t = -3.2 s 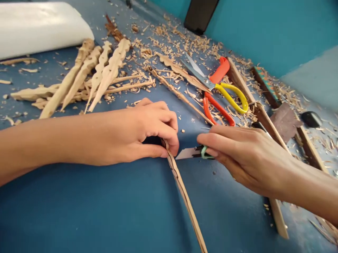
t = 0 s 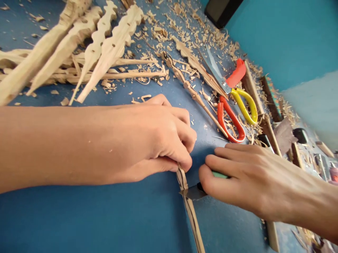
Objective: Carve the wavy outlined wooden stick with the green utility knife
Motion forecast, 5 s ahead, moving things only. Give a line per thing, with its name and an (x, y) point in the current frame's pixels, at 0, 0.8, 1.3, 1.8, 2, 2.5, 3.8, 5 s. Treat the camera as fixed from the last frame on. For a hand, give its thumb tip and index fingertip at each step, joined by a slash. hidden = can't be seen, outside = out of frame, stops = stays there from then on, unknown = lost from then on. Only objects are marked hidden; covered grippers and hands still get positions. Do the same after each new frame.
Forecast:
green and black utility knife: (219, 181) (227, 181) (223, 173) (220, 174) (218, 173) (221, 178) (225, 179) (227, 180)
left hand: (183, 156)/(176, 181) (187, 153)/(181, 175) (182, 155)/(182, 175) (185, 159)/(185, 177) (187, 158)/(183, 176) (187, 161)/(179, 175) (187, 158)/(171, 176) (185, 157)/(176, 174)
right hand: (210, 171)/(206, 182) (223, 174)/(204, 172) (199, 177)/(216, 171) (195, 178)/(214, 172) (194, 175)/(212, 173) (195, 177)/(216, 179) (193, 177)/(198, 172) (205, 185)/(218, 182)

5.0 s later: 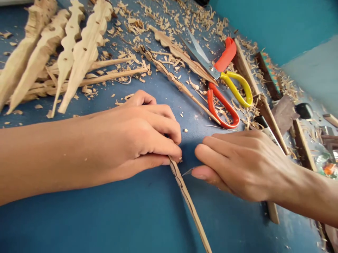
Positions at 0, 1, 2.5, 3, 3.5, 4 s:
green and black utility knife: (217, 167) (210, 163) (212, 176) (216, 176) (223, 171) (217, 176)
left hand: (174, 151)/(169, 167) (178, 155)/(174, 166) (172, 153)/(158, 170) (177, 156)/(173, 168) (176, 158)/(177, 167) (175, 155)/(170, 169)
right hand: (193, 174)/(211, 169) (180, 166)/(197, 166) (184, 183)/(201, 181) (191, 165)/(194, 172) (196, 176)/(208, 175) (189, 175)/(203, 176)

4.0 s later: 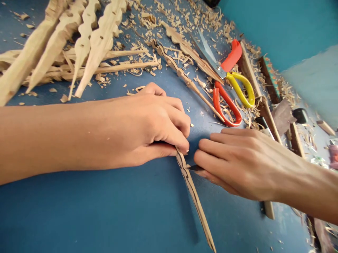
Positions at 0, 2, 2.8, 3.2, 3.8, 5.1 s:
wooden stick with wavy black outline: (191, 186) hidden hidden outside (311, 220) (203, 197)
green and black utility knife: (221, 169) outside hidden outside hidden (237, 207)
right hand: (195, 166)/(206, 169) outside/(266, 237) unknown

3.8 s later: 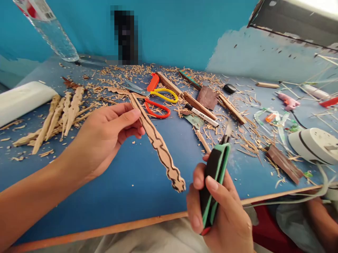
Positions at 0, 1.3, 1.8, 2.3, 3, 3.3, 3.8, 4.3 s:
wooden stick with wavy black outline: (157, 143) (145, 164) (146, 164) (147, 163) (154, 119) (151, 130) (166, 136) (179, 139)
green and black utility knife: (214, 183) (173, 164) (168, 153) (165, 150) (186, 174) (192, 193) (186, 177) (181, 185)
left hand: (147, 114)/(147, 122) (142, 155)/(145, 162) (141, 154)/(147, 162) (142, 150)/(146, 161) (116, 102)/(124, 92) (154, 158)/(159, 170) (198, 195)/(168, 175) (194, 192)/(179, 174)
right hand: (209, 171)/(203, 164) (172, 162)/(167, 161) (166, 153)/(162, 157) (152, 157)/(166, 153) (156, 172)/(178, 174) (154, 224)/(169, 203) (176, 190)/(171, 170) (179, 189)/(168, 177)

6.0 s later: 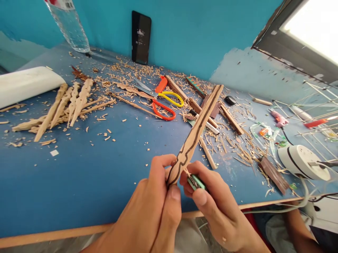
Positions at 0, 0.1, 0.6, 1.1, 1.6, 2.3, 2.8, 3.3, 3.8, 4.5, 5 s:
wooden stick with wavy black outline: (191, 142) (182, 138) (195, 141) (178, 141) (193, 149) (198, 152) (198, 153) (183, 146) (175, 144) (159, 171) (155, 160)
green and black utility knife: (198, 185) (204, 193) (205, 175) (240, 155) (194, 187) (194, 188) (195, 189) (187, 175) (187, 169) (180, 176) (190, 168)
left hand: (174, 178)/(179, 166) (170, 173)/(176, 162) (170, 180)/(176, 159) (160, 172)/(164, 162) (208, 199)/(181, 169) (202, 184)/(194, 171) (194, 188)/(180, 175) (186, 169)/(180, 175) (178, 167)/(180, 171) (155, 159)/(157, 168) (156, 157)/(155, 167)
right hand: (191, 201)/(179, 191) (209, 194)/(191, 197) (177, 174)/(183, 185) (215, 144)/(214, 142) (188, 175)/(189, 187) (185, 175)/(190, 192) (184, 178)/(190, 193) (186, 173)/(186, 181) (184, 169)/(184, 171) (178, 178)/(173, 173) (190, 168)/(180, 174)

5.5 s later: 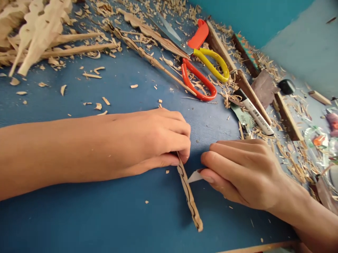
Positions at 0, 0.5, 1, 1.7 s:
green and black utility knife: (222, 172) (216, 172) (213, 171) (225, 166)
right hand: (200, 171)/(209, 174) (191, 171)/(208, 174) (188, 171)/(209, 176) (204, 170)/(212, 169)

